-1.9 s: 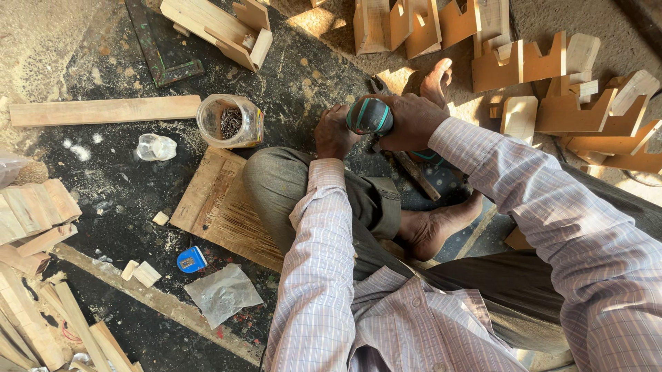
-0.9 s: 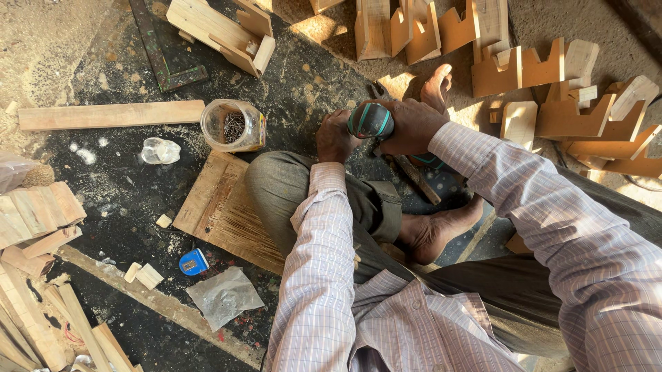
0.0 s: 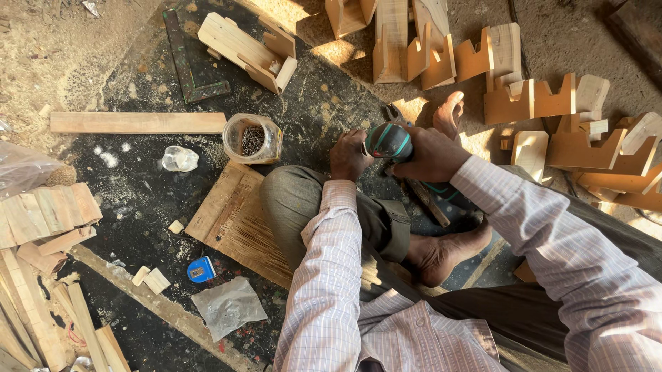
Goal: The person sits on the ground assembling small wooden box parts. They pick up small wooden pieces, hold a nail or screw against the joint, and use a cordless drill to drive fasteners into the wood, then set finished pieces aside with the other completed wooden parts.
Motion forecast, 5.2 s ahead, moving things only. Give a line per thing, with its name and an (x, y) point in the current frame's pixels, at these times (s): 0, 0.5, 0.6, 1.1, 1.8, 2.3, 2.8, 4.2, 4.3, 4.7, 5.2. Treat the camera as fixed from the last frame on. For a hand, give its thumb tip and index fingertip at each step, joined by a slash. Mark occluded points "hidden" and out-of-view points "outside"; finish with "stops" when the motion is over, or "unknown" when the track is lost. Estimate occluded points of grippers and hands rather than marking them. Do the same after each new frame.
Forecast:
teal and black cordless drill: (391, 143) (417, 113) (408, 114) (332, 139) (329, 112) stops
small wooden block: hidden (373, 144) (373, 145) (366, 149) (356, 155) (365, 154) (364, 151) (359, 151) stops
left hand: (373, 157)/(364, 142) (360, 147)/(355, 133) (365, 136)/(353, 129) (331, 109)/(334, 106) (309, 74)/(313, 87) (314, 81)/(317, 97) (262, 120)/(262, 122) (258, 157)/(256, 148) (257, 158)/(254, 151) (251, 165)/(251, 162) (258, 135)/(260, 136)
right hand: (395, 174)/(389, 141) (402, 142)/(397, 93) (389, 146)/(389, 96) (337, 154)/(335, 108) (351, 137)/(355, 103) (367, 176)/(379, 133) (378, 163)/(375, 137) (372, 163)/(370, 138) stops

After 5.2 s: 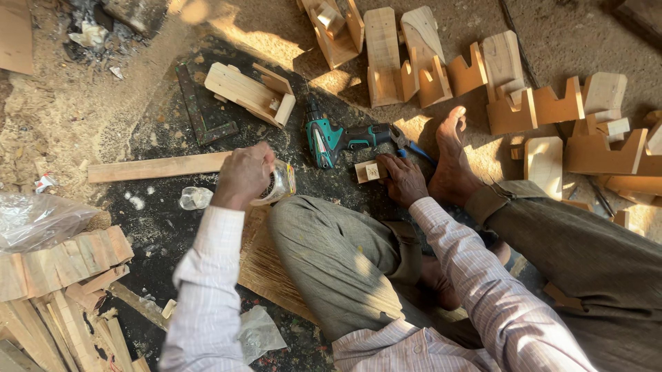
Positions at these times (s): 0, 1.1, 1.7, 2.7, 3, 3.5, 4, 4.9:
small wooden block: (367, 172) (370, 171) (371, 176) (371, 175) (372, 175) (374, 173) (379, 169) (380, 167)
left hand: (271, 166)/(272, 166) (362, 165)/(359, 162) (363, 167)/(360, 164) (365, 174)/(364, 172) (364, 175)/(364, 174) (366, 179)/(372, 170) (374, 184)/(371, 163) (377, 180)/(375, 165)
right hand: (382, 182)/(379, 157) (376, 182)/(374, 156) (381, 187)/(374, 159) (379, 186)/(373, 159) (380, 186)/(373, 159) (385, 185)/(380, 153) (414, 196)/(422, 187) (406, 204)/(420, 187)

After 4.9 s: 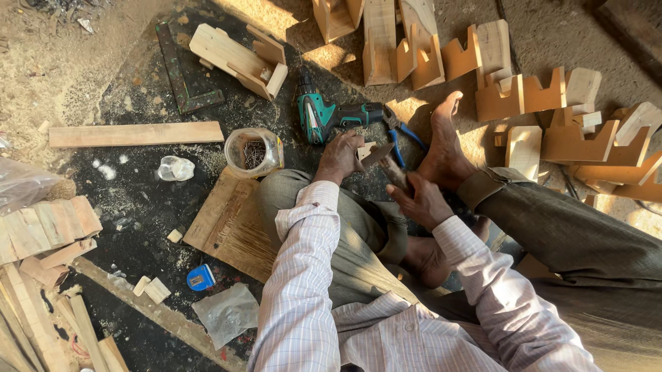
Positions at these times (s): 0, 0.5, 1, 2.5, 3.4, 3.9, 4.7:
small wooden block: (365, 152) (368, 155) (367, 150) (366, 152) (366, 153) (367, 136) (372, 115)
wooden-handled hammer: (392, 170) (390, 161) (383, 164) (378, 160) (406, 171) (394, 178) (381, 179)
left hand: (361, 165)/(360, 149) (362, 166)/(359, 149) (363, 162)/(360, 148) (361, 162)/(359, 148) (357, 169)/(356, 138) (368, 150)/(363, 115) (368, 129)/(353, 110)
right hand: (390, 188)/(404, 172) (394, 188)/(398, 157) (390, 189)/(390, 160) (389, 186)/(386, 156) (403, 186)/(405, 192) (390, 190)/(398, 197) (380, 192)/(391, 198)

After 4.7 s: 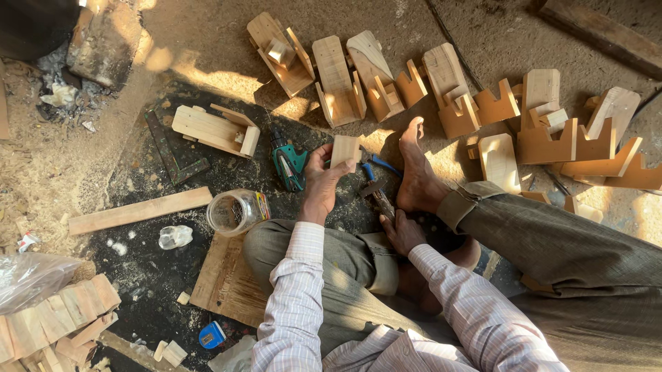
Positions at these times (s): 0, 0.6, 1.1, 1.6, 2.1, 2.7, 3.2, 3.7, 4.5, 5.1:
small wooden block: (345, 152) (354, 108) (345, 80) (343, 92) (340, 104) stops
small wooden block: (279, 52) (279, 52) (279, 52) (279, 52) (279, 52) (275, 47) (280, 55) (266, 24) (344, 193) (346, 196)
wooden-handled hammer: (382, 203) (378, 205) (376, 207) (375, 206) (379, 208) (382, 216) (380, 219) (380, 213) (382, 196) (391, 196)
left hand: (352, 162)/(335, 146) (350, 122)/(340, 109) (333, 92)/(326, 85) (338, 100)/(330, 93) (299, 74)/(282, 68) (279, 70)/(272, 64) (274, 64)/(268, 66) (258, 46)/(247, 46) (347, 200)/(329, 188) (316, 180)/(297, 171)
right hand: (382, 217)/(395, 220) (378, 221)/(391, 225) (376, 221)/(389, 225) (376, 222)/(389, 227) (379, 224)/(393, 227) (383, 233)/(396, 238) (382, 236)/(395, 241) (380, 230)/(393, 233) (384, 210)/(399, 213) (390, 213)/(413, 207)

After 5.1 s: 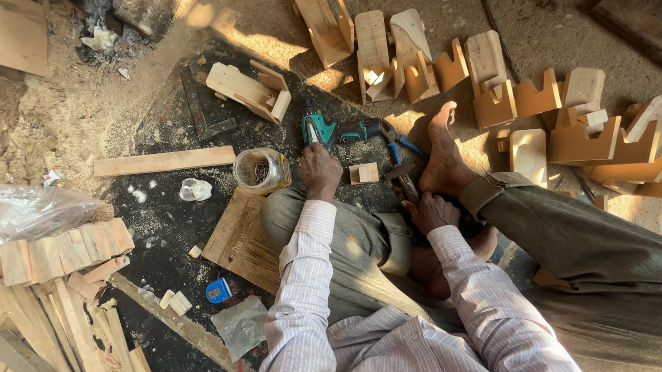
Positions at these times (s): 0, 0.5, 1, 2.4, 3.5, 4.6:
teal and black cordless drill: (321, 131) (320, 130) (321, 133) (392, 170) (383, 169) (379, 168)
small wooden block: (363, 174) (363, 174) (363, 174) (380, 167) stops
wooden-handled hammer: (407, 186) hidden hidden (411, 215) stops
left hand: (334, 160)/(316, 149) (338, 145)/(313, 141) (339, 130)/(317, 142) (374, 176)/(371, 157) stops
right hand: (402, 203)/(426, 200) (383, 151)/(380, 124) (377, 141)/(356, 120) (416, 183)/(409, 152) (410, 188)/(411, 175) (406, 190)/(401, 165)

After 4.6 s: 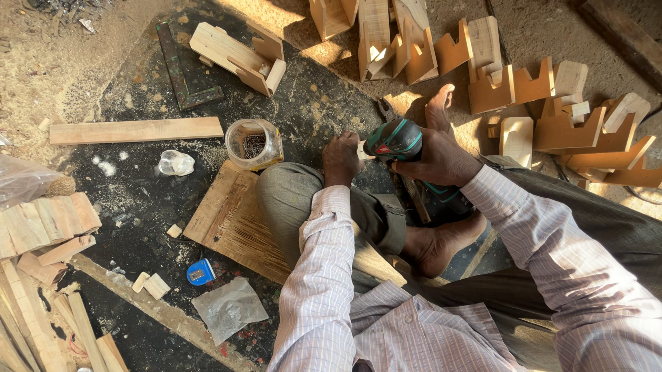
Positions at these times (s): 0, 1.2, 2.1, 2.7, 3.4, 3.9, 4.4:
teal and black cordless drill: (396, 141) (387, 135) (384, 137) (381, 139) (377, 143) stops
right hand: (399, 172)/(394, 147) (394, 164)/(392, 140) (397, 167)/(392, 141) (392, 168)/(371, 131) (391, 167)/(364, 127) stops

